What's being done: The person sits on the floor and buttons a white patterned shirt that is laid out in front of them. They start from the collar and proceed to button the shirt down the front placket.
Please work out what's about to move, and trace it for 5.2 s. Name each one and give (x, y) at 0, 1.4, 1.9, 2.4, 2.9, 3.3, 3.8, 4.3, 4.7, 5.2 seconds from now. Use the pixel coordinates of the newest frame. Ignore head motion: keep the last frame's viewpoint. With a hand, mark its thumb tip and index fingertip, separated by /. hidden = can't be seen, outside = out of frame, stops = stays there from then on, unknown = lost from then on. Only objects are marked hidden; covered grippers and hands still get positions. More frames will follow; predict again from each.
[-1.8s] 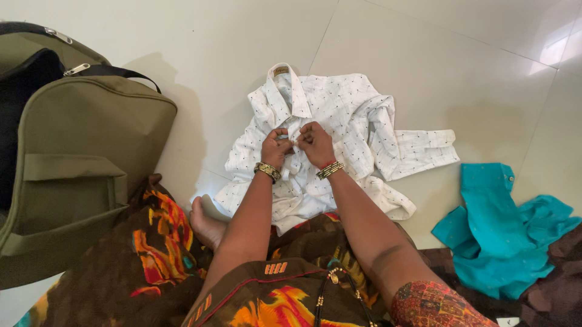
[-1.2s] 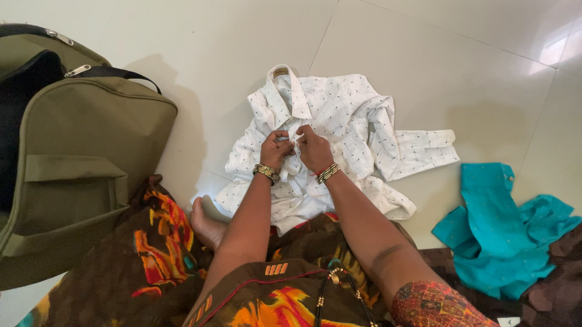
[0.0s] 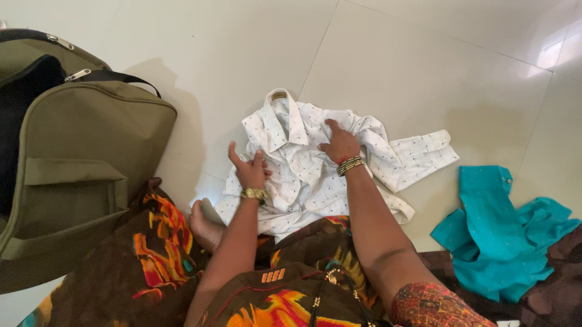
white patterned shirt: (311, 163) (292, 118) (293, 121) (296, 123) (300, 140) (300, 133) (299, 133) (297, 134) (298, 134) (304, 148)
left hand: (261, 153)/(240, 146) (266, 160)/(261, 159) (262, 160)/(257, 160) (275, 167)/(272, 163) (291, 181)/(287, 178) (288, 164)/(280, 145) (287, 171)/(280, 150) (287, 174)/(279, 154) (290, 185)/(279, 161) (298, 207)/(284, 174)
right hand: (320, 147)/(330, 120) (312, 164)/(314, 144) (307, 155)/(312, 144) (317, 135)/(318, 131) (305, 166)/(306, 159) (301, 165)/(295, 135) (286, 174)/(295, 137) (291, 172)/(295, 137) (294, 166)/(298, 141) (321, 177)/(315, 157)

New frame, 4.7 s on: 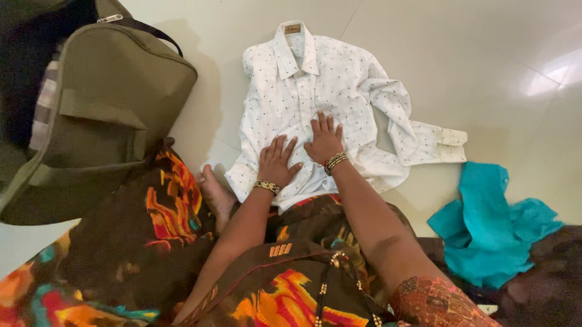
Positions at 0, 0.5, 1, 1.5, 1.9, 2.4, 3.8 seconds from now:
white patterned shirt: (316, 114) (319, 129) (322, 125) (321, 108) (315, 104) stops
left hand: (302, 164)/(294, 139) (307, 187)/(296, 153) (309, 183)/(298, 141) (308, 172)/(296, 130) (301, 128)/(299, 121) (304, 125)/(303, 121) (306, 126)/(305, 123)
right hand: (307, 146)/(314, 121) (332, 160)/(328, 139) (343, 150)/(343, 122) (312, 125)/(322, 115) (321, 119)/(323, 114) (318, 123)/(321, 109) (313, 118)/(320, 106)

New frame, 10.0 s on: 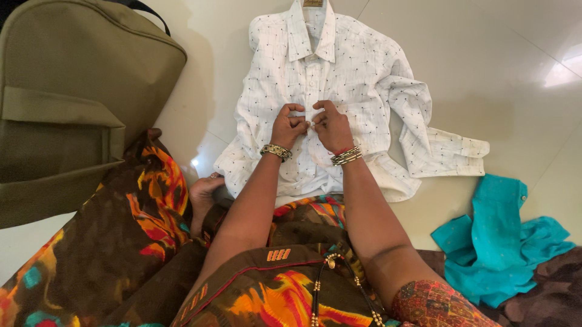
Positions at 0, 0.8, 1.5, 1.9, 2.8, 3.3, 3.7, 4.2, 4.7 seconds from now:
white patterned shirt: (322, 103) (321, 104) (321, 102) (332, 82) (331, 93) (332, 105) (334, 114) (337, 127) (326, 129)
left hand: (308, 123)/(301, 110) (307, 124)/(301, 111) (309, 120)/(303, 112) (315, 82)/(310, 74) (277, 161)/(263, 144) (260, 159)/(256, 155) (246, 155)/(242, 152) (262, 158)/(260, 155) (288, 174)/(288, 165)
right hand: (316, 126)/(316, 108) (315, 125)/(317, 108) (320, 119)/(324, 101) (336, 111)/(342, 94) (380, 129)/(381, 114) (382, 164)/(408, 147) (384, 172)/(406, 161) (404, 169)/(415, 167) (352, 196)/(354, 180)

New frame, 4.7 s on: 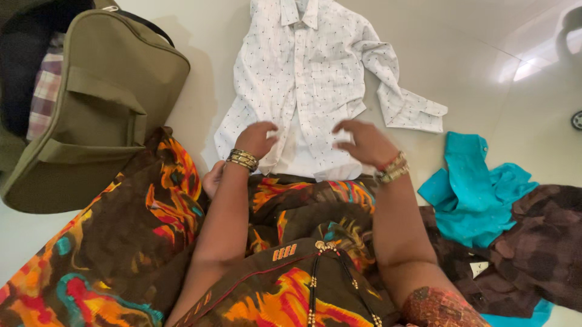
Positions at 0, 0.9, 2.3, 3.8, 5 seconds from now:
white patterned shirt: (306, 86) (311, 71) (314, 76) stops
left hand: (276, 139)/(275, 132) (305, 128)/(301, 119) (313, 105)/(311, 101) stops
right hand: (335, 147)/(336, 133) (322, 119)/(336, 93) (325, 99)/(325, 98) (321, 104)/(319, 101) (314, 109)/(318, 107)

